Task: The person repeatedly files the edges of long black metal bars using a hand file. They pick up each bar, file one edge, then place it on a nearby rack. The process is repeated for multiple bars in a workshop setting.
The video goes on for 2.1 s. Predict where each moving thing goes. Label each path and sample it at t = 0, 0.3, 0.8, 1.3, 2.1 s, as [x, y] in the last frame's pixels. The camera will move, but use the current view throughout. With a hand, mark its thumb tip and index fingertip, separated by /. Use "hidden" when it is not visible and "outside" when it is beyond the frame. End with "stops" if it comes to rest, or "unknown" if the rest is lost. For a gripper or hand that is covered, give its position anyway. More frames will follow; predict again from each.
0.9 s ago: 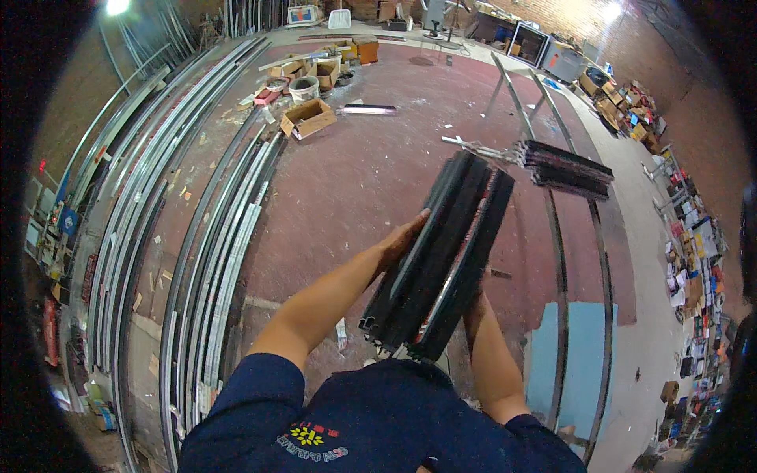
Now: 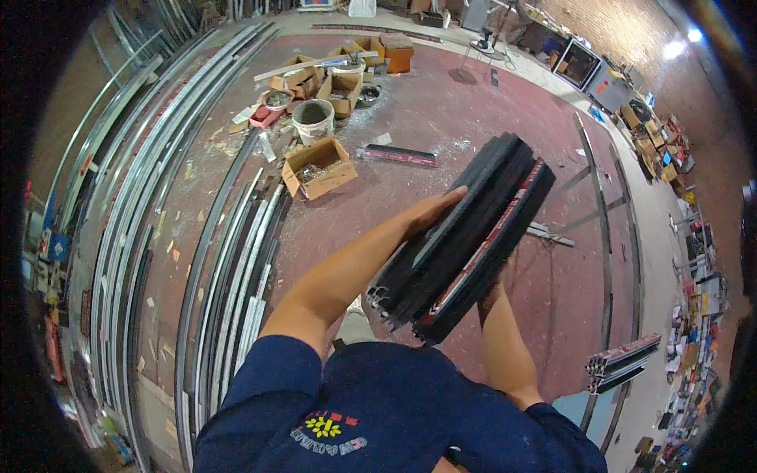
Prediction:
bundle of black metal bars: [464, 239] [468, 163] [450, 138] [411, 169] [402, 178]
left hand: [462, 192]/[470, 216] [481, 127]/[474, 154] [455, 117]/[449, 128] [419, 152]/[412, 158] [386, 154]/[382, 156]
right hand: [513, 239]/[479, 217] [510, 159]/[485, 148] [466, 145]/[453, 141] [419, 177]/[413, 170] [416, 184]/[408, 184]

